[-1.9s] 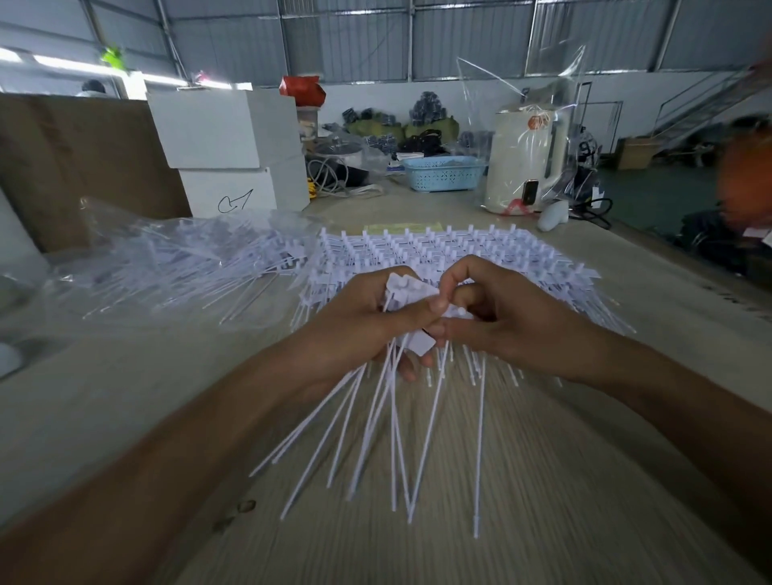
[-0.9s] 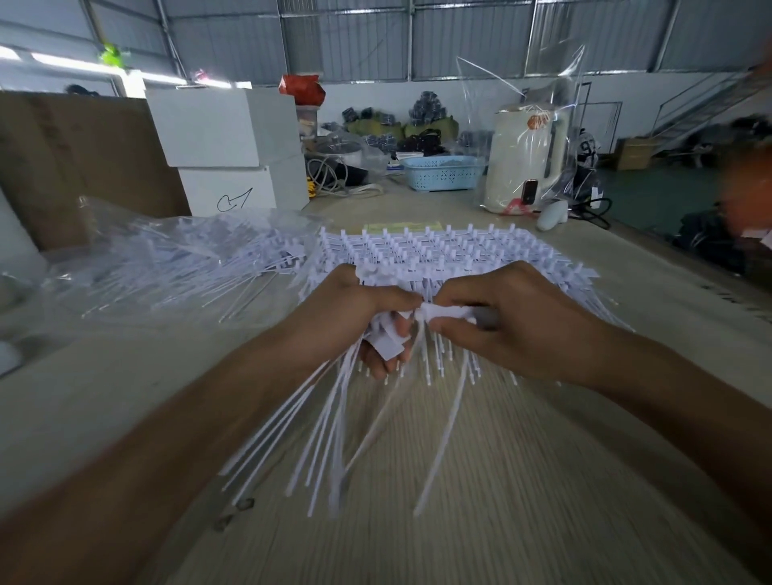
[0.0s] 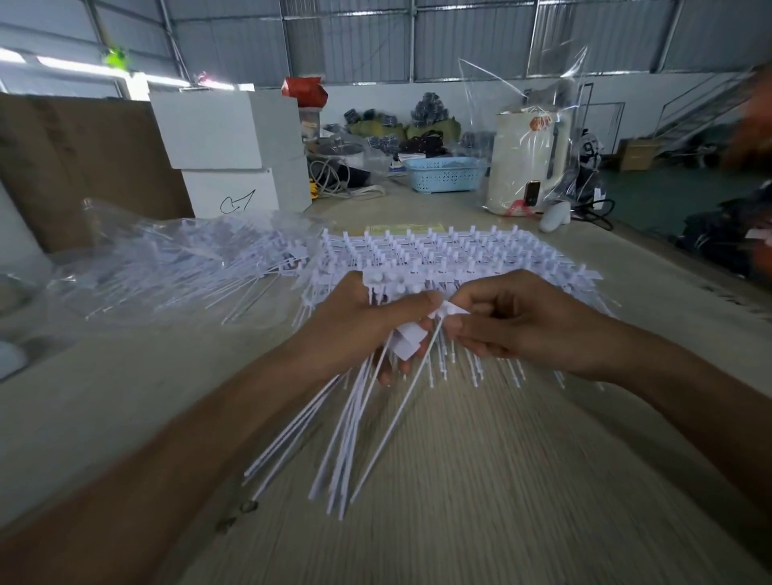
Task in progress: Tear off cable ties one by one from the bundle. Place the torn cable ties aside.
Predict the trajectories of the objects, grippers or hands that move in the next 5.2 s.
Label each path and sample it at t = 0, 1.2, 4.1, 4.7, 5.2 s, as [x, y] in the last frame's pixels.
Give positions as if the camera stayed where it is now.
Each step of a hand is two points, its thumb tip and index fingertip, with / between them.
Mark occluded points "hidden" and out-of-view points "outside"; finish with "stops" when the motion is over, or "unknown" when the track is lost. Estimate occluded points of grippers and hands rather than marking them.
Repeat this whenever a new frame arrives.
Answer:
bundle of white cable ties: [392, 335] [408, 326] [280, 265] hidden hidden
clear plastic bag of cable ties: [187, 265] [187, 265] [152, 227] [142, 230] [166, 245]
left hand: [437, 294]/[431, 323] [449, 281]/[457, 306] [288, 233]/[288, 215] [288, 262]/[290, 234] [277, 275]/[289, 257]
right hand: [446, 320]/[471, 345] [434, 291]/[451, 297] [238, 155]/[257, 183] [240, 167]/[249, 184] [303, 271]/[310, 270]

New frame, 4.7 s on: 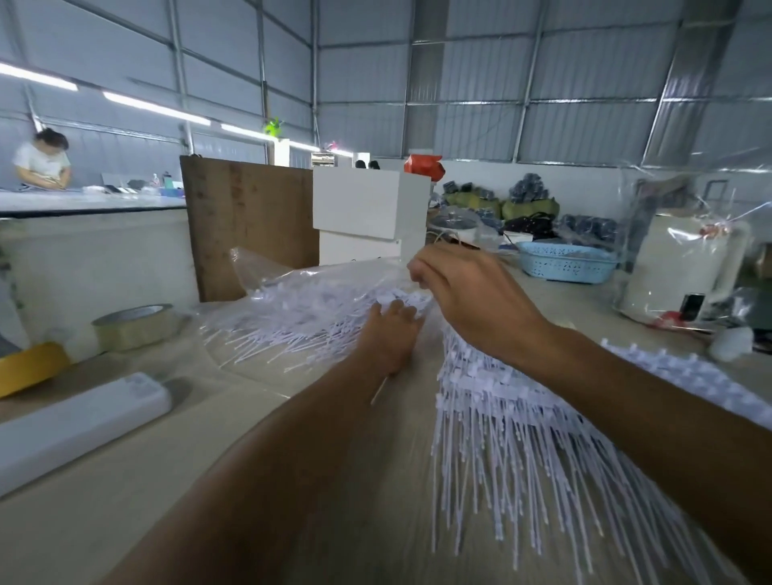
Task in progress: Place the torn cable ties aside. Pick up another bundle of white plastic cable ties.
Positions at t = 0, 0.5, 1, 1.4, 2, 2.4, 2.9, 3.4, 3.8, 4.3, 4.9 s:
clear plastic bag of cable ties: [316, 311] [324, 320] [313, 316] [302, 313] [315, 328] stops
strip of white cable ties: hidden hidden hidden hidden [627, 421] [615, 418] [618, 418] outside outside outside outside
left hand: [410, 341]/[416, 312] [400, 356]/[414, 338] [392, 334]/[394, 321] [401, 330]/[414, 330] [519, 387]/[517, 365] [484, 388]/[488, 384] [503, 348]/[524, 330] outside [704, 418]/[725, 349] [755, 318]/[723, 258] outside
right hand: [419, 260]/[419, 275] [445, 371]/[451, 370] [431, 370]/[441, 380] [456, 360]/[454, 375] outside/[741, 439] outside/[754, 464] outside/[756, 446] outside/[750, 342] outside outside outside

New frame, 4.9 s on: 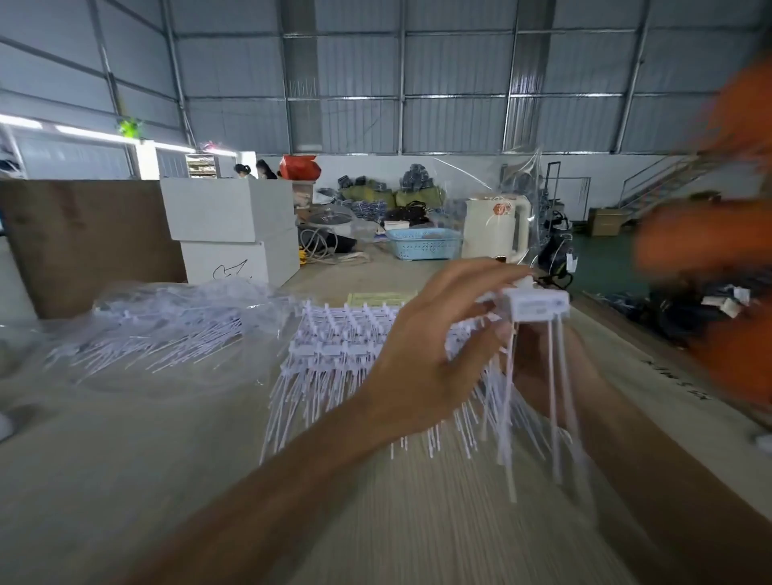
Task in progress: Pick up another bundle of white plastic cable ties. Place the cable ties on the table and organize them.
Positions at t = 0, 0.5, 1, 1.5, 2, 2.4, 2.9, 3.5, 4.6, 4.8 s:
strip of white cable ties: [525, 314] [526, 277] [419, 376] [351, 389] [343, 370] [333, 389] [331, 389] [331, 391] [326, 399] [331, 394]
bunch of loose white cable ties: hidden hidden hidden hidden hidden hidden [492, 348] [496, 394] [489, 373] [487, 359]
left hand: [501, 316]/[514, 266] [525, 271]/[532, 229] [406, 345]/[395, 359] [445, 348]/[449, 326] [435, 368]/[439, 350] [400, 379]/[427, 356] [431, 379]/[438, 364] [439, 373]/[435, 358] [426, 367]/[422, 380] [432, 382]/[432, 372]
right hand: [508, 302]/[482, 297] [507, 296]/[481, 295] [504, 353]/[500, 357] [476, 331]/[468, 331] [468, 365]/[469, 376] [463, 361]/[461, 367] [489, 345]/[484, 352] [461, 347]/[446, 363] [458, 366]/[454, 363] [463, 358]/[459, 353]

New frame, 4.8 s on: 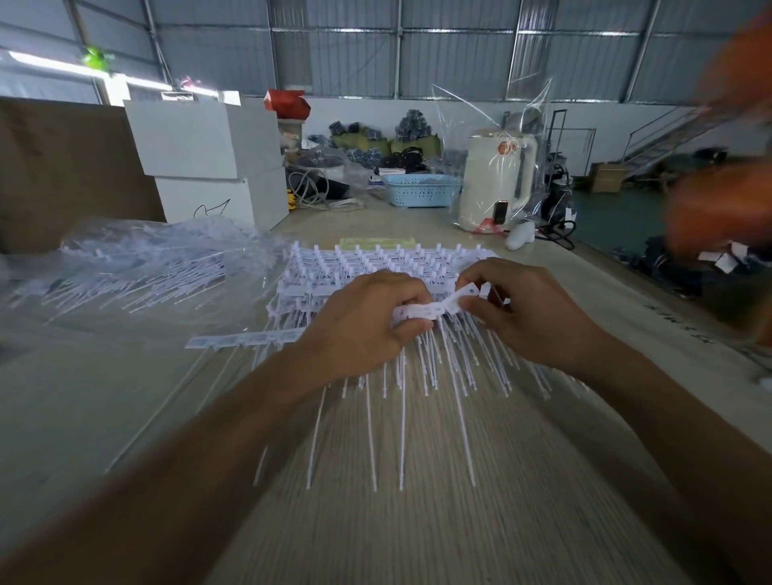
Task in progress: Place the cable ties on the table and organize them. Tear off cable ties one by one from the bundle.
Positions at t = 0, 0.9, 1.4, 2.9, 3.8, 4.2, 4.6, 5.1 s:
strip of white cable ties: [320, 332] [315, 335] [330, 335] [321, 332] [325, 330] [333, 329] [335, 326] [335, 338]
bunch of loose white cable ties: [489, 296] [477, 331] [495, 332] [477, 283] [476, 242] [452, 267] [474, 256] [455, 283]
left hand: [429, 320]/[429, 310] [438, 305]/[427, 292] [421, 321]/[430, 294] [422, 335]/[432, 320] [429, 328]/[431, 290] [445, 321]/[438, 296] [421, 325]/[432, 298] [415, 314]/[413, 324]
right hand: [463, 296]/[459, 289] [453, 290]/[426, 284] [455, 289]/[458, 313] [468, 284]/[454, 260] [470, 250]/[444, 269] [439, 277]/[464, 322] [445, 287]/[455, 313] [437, 303]/[448, 321]

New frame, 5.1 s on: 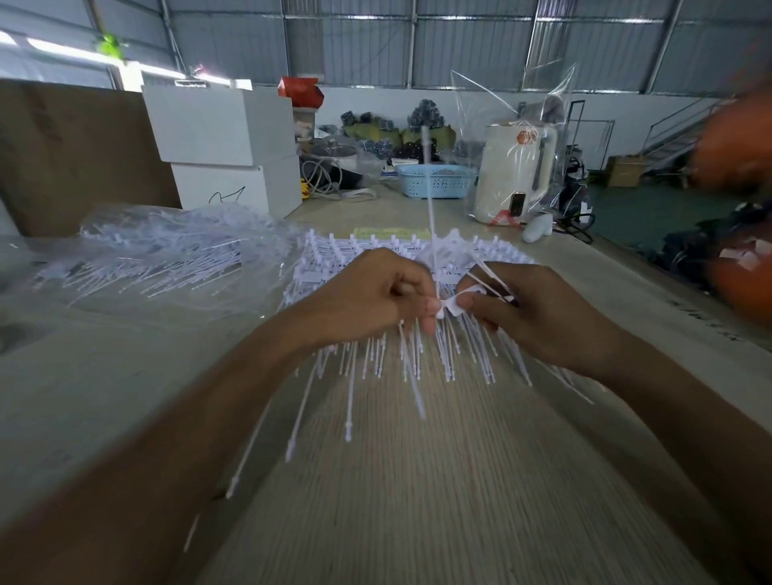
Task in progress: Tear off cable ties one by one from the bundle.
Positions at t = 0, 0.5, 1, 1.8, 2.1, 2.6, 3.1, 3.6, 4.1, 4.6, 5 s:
strip of white cable ties: [356, 326] [347, 319] [348, 319] [351, 320] [353, 317] [351, 319] [353, 314] [354, 314] [383, 301] [378, 304] [370, 314]
bunch of loose white cable ties: [480, 271] [515, 239] [515, 230] [508, 234] [511, 229] [525, 252] [512, 241] [517, 237] [513, 238] [500, 232] [520, 229]
left hand: [438, 303]/[435, 313] [429, 336]/[441, 318] [444, 314]/[450, 293] [455, 312]/[454, 296] [459, 317]/[444, 287] [457, 317]/[440, 292] [462, 322]/[441, 290] [462, 314]/[439, 289] [453, 293]/[456, 281] [434, 284]/[444, 290] [446, 309]/[446, 304]
right hand: [460, 292]/[472, 311] [493, 272]/[498, 287] [489, 265]/[471, 259] [475, 269]/[458, 281] [495, 240]/[459, 265] [479, 260]/[486, 271] [479, 254]/[473, 264] [485, 260]/[479, 271] [481, 254]/[484, 289] [470, 269]/[480, 290] [511, 247]/[502, 257]

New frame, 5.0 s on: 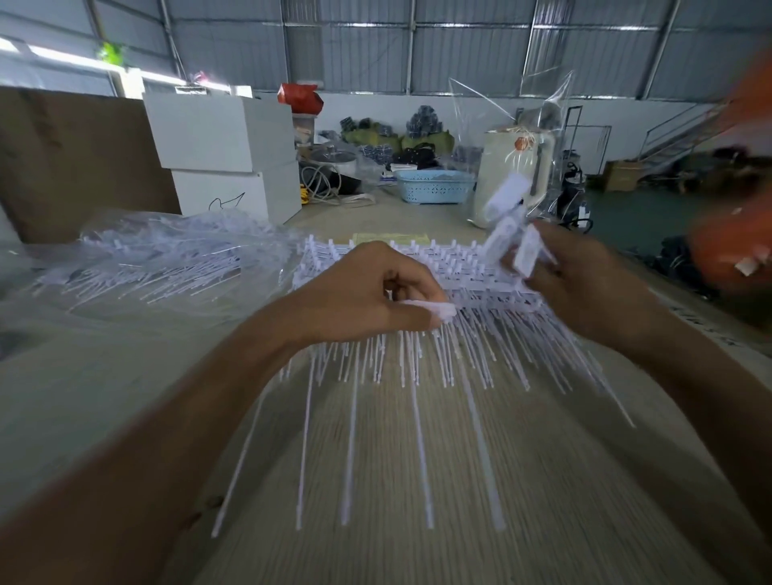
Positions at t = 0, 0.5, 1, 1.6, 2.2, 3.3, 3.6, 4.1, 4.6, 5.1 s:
strip of white cable ties: [368, 320] [364, 228] [374, 276] [384, 287] [376, 285] [391, 292] [391, 294] [406, 284] [396, 285] [397, 293]
bunch of loose white cable ties: [516, 235] [561, 227] [545, 220] [509, 235] [497, 238] [515, 237] [508, 241] [525, 232] [511, 233] [537, 225]
left hand: [444, 315]/[444, 310] [418, 195]/[431, 175] [427, 265]/[430, 244] [446, 291]/[435, 265] [418, 280]/[428, 263] [445, 282]/[452, 240] [456, 297]/[452, 236] [422, 285]/[427, 256] [421, 280]/[425, 268] [434, 288]/[438, 258]
right hand: [507, 253]/[499, 263] [526, 230]/[528, 256] [517, 233]/[482, 246] [453, 267]/[459, 304] [463, 271]/[467, 301] [452, 257]/[474, 301] [445, 279]/[481, 307] [467, 265]/[468, 297] [465, 263]/[486, 302] [501, 233]/[501, 274]

